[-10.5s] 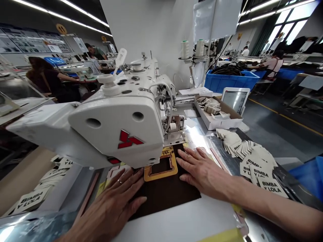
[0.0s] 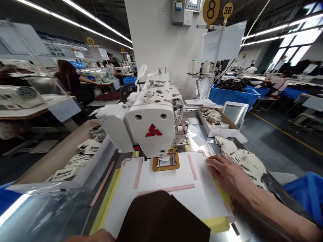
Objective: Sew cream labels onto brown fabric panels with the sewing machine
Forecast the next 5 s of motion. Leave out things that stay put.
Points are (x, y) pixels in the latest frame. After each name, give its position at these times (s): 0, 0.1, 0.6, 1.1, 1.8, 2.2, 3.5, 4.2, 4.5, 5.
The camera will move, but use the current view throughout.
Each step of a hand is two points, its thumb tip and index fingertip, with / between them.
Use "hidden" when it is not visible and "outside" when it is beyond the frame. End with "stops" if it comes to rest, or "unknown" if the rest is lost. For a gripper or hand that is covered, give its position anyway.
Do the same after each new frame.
brown fabric panel: hidden hidden (165, 216) (139, 204) (113, 193) (114, 192) (123, 194) (117, 194) stops
white template with pink and yellow tape: (164, 186) (166, 189) (167, 183) (172, 187) (169, 188) (167, 187) (171, 189) stops
right hand: (210, 167)/(204, 166) (213, 168)/(206, 167) (188, 222)/(184, 218) (202, 182)/(195, 170) (171, 213)/(172, 179) (174, 215)/(173, 175) (178, 200)/(178, 167) (175, 201)/(174, 168) (177, 195)/(175, 167) (177, 193)/(175, 167)

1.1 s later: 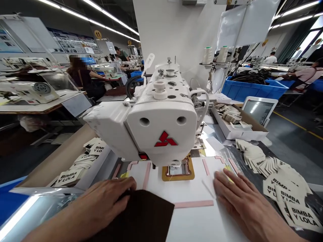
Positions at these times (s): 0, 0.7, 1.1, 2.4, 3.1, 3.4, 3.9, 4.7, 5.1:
brown fabric panel: (146, 232) (116, 206) (117, 205) (128, 205) (122, 205) (121, 204) (120, 206) (118, 204) (117, 217)
right hand: (222, 195)/(212, 179) (185, 234)/(184, 189) (189, 238)/(186, 184) (192, 217)/(191, 175) (189, 218)/(186, 175) (190, 209)/(188, 174) (191, 207)/(188, 174) (177, 224)/(176, 174) (188, 214)/(187, 177)

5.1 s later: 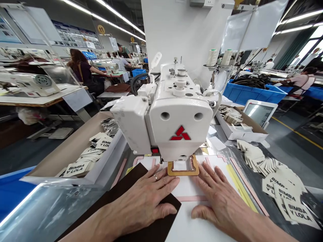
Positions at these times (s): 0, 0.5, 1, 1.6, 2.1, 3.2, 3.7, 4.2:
brown fabric panel: (126, 205) (137, 225) (125, 200) (126, 192) (126, 198) (134, 235) (170, 216) (177, 204)
white template with pink and yellow tape: (186, 195) (185, 198) (185, 195) (182, 192) (186, 194) (222, 209) stops
left hand: (174, 211)/(179, 181) (153, 201)/(161, 186) (173, 221)/(178, 178) (175, 219)/(180, 177) (175, 216)/(179, 179) (125, 192)/(123, 196) (152, 189)/(139, 201) (160, 175)/(142, 181)
right hand: (191, 206)/(191, 173) (185, 212)/(184, 194) (183, 225)/(182, 180) (178, 221)/(176, 172) (188, 218)/(187, 172) (187, 204)/(194, 213) (203, 190)/(205, 194) (206, 170)/(209, 176)

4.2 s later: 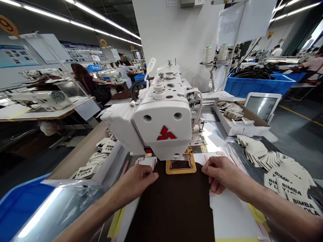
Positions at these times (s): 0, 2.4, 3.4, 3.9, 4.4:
brown fabric panel: (175, 202) (176, 183) (179, 180) (180, 178) (180, 176)
white template with pink and yellow tape: (220, 205) (220, 205) (179, 208) (183, 202) (180, 202)
left hand: (159, 174)/(142, 181) (154, 153)/(151, 158) (154, 220)/(158, 194) (154, 220)/(157, 192) (142, 205)/(148, 184)
right hand: (204, 168)/(207, 174) (199, 191)/(196, 172) (212, 209)/(204, 188) (217, 205)/(210, 190) (217, 214)/(209, 193)

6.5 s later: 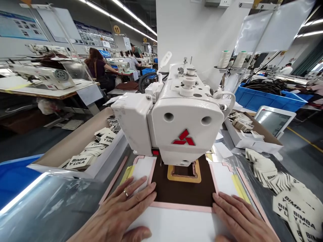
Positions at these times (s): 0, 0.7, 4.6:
white template with pink and yellow tape: (181, 216) (182, 215) (200, 218)
left hand: (149, 230)/(157, 193) (150, 227)/(157, 194) (165, 190)/(172, 190)
right hand: (217, 235)/(213, 207) (218, 232)/(213, 205) (264, 195)/(254, 193)

